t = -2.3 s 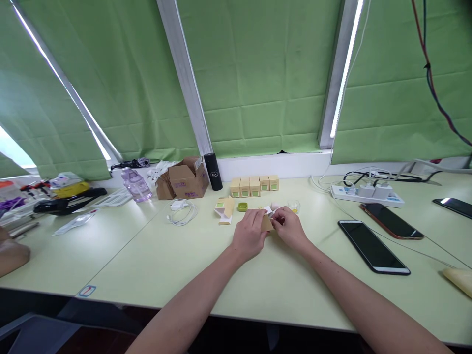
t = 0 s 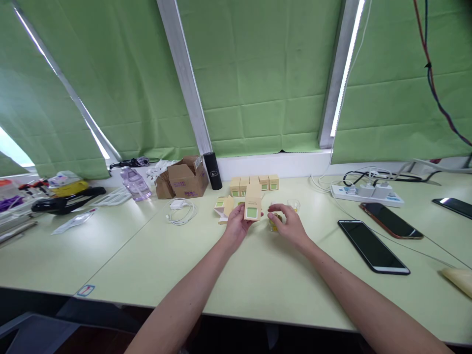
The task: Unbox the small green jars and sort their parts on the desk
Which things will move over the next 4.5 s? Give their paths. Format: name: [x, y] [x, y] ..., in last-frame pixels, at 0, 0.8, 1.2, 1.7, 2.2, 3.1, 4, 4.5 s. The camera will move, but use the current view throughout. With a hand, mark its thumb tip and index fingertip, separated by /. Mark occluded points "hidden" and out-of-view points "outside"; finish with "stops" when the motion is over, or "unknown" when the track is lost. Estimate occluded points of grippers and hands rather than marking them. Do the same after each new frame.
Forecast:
small tan carton with green label: [253, 204] [267, 202] [267, 201] [267, 201] [267, 202] stops
left hand: [249, 205]/[252, 203] [254, 210]/[256, 203] [262, 216]/[258, 204] [262, 216]/[258, 204] [262, 216]/[257, 204] [263, 221]/[257, 205] [262, 217]/[258, 207] [256, 214]/[260, 205]
right hand: [270, 214]/[269, 210] [273, 209]/[271, 207] [272, 208]/[271, 205] [270, 210]/[271, 205] [268, 213]/[270, 207] [269, 212]/[270, 208] [273, 208]/[273, 205] [275, 206]/[274, 206]

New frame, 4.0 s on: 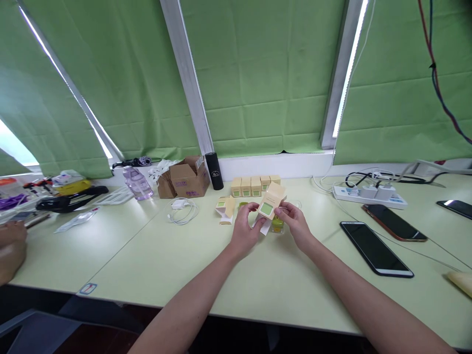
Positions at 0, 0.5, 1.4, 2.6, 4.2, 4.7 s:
small tan carton with green label: [271, 204] [272, 205] [269, 206] [266, 209] [215, 191] [207, 205]
left hand: [264, 217]/[260, 207] [258, 214]/[262, 206] [264, 214]/[258, 207] [260, 214]/[257, 208] [205, 192]/[205, 196] [201, 204]/[201, 208]

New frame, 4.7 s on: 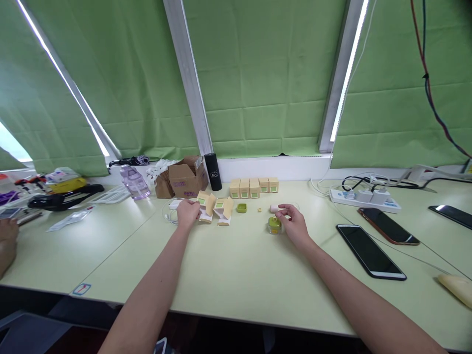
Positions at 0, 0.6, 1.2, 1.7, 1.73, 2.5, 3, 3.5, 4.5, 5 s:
small tan carton with green label: [206, 206] [215, 207] stops
small green jar shell: [274, 223] [274, 223] [274, 223] [274, 224] [274, 224] [262, 212] [266, 210] [265, 212] stops
clear plastic jar cover: [274, 230] [274, 230] [274, 230] [275, 230] [274, 230] [266, 213] [270, 213] stops
left hand: [199, 204]/[200, 208] [211, 205]/[210, 214] [238, 208]/[238, 204] [275, 233]/[276, 216] [275, 233]/[276, 217] [263, 212]/[259, 207] [259, 212]/[263, 210] [261, 213]/[262, 209] [264, 221]/[263, 208] [260, 215]/[262, 210]
right hand: [277, 211]/[278, 208] [276, 212]/[277, 209] [281, 211]/[279, 209] [280, 212]/[279, 210] [280, 212]/[279, 210] [269, 217]/[268, 212] [276, 213]/[273, 211] [274, 215]/[273, 211] [268, 222]/[274, 205] [266, 223]/[272, 207]

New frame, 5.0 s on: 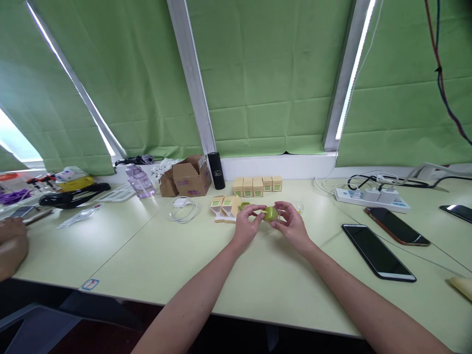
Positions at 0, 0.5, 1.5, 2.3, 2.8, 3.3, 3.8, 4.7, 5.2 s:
small green jar shell: [270, 213] [268, 217] [254, 207] [256, 208] [256, 208] [255, 208] [255, 210] [262, 213] [266, 212]
clear plastic jar cover: [274, 213] [274, 217] [307, 196] [301, 208] [301, 207] [301, 206] stops
pale pink inner cup: hidden hidden hidden hidden hidden hidden [261, 211] [268, 212] [272, 213]
left hand: [264, 213]/[266, 209] [262, 214]/[264, 216] [250, 203]/[249, 207] [251, 203]/[250, 208] [251, 203]/[249, 208] [251, 203]/[249, 208] [253, 204]/[249, 210] [258, 208]/[256, 211] [256, 207]/[254, 209]
right hand: [270, 222]/[276, 206] [268, 225]/[270, 210] [307, 200]/[309, 188] [305, 212]/[297, 209] [304, 208]/[297, 210] [304, 203]/[297, 201] [289, 206]/[285, 197] [271, 216]/[264, 207] [270, 216]/[274, 209]

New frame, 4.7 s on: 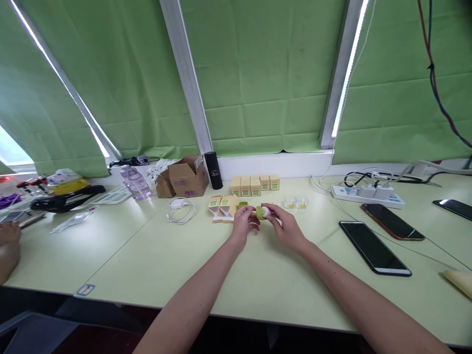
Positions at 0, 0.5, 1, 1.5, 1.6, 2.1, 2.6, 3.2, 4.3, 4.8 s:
small green jar shell: [260, 212] [263, 212] [266, 212] [265, 210] [266, 210] [263, 212] hidden hidden [262, 211] [252, 205]
pale pink inner cup: [265, 211] [270, 212] [267, 213] [265, 212] [265, 212] [266, 214] [265, 215] [263, 213] [268, 211] [283, 202]
left hand: [255, 208]/[253, 211] [254, 206]/[252, 209] [263, 213]/[261, 210] [264, 212]/[263, 206] [263, 211]/[263, 206] [264, 214]/[266, 207] [262, 216]/[266, 209] [259, 215]/[267, 213] [266, 216]/[264, 206] [254, 206]/[250, 199]
right hand: [269, 216]/[262, 207] [267, 215]/[271, 208] [269, 218]/[272, 202] [268, 216]/[268, 202] [268, 217]/[267, 203] [270, 218]/[261, 208] [271, 219]/[261, 210] [271, 220]/[260, 212] [268, 213]/[266, 209] [287, 200]/[281, 202]

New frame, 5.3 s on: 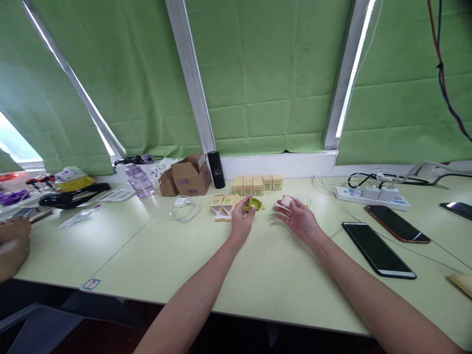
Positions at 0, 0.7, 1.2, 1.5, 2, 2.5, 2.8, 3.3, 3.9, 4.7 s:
pale pink inner cup: [286, 201] [287, 200] [278, 200] [271, 198] [268, 202] stops
right hand: [289, 200]/[284, 198] [283, 204]/[285, 196] [277, 204]/[280, 190] [275, 200]/[270, 188] [273, 204]/[268, 193] [281, 208]/[278, 202] [283, 204]/[278, 199] [283, 205]/[279, 201] [281, 206]/[277, 197] [274, 204]/[271, 203]

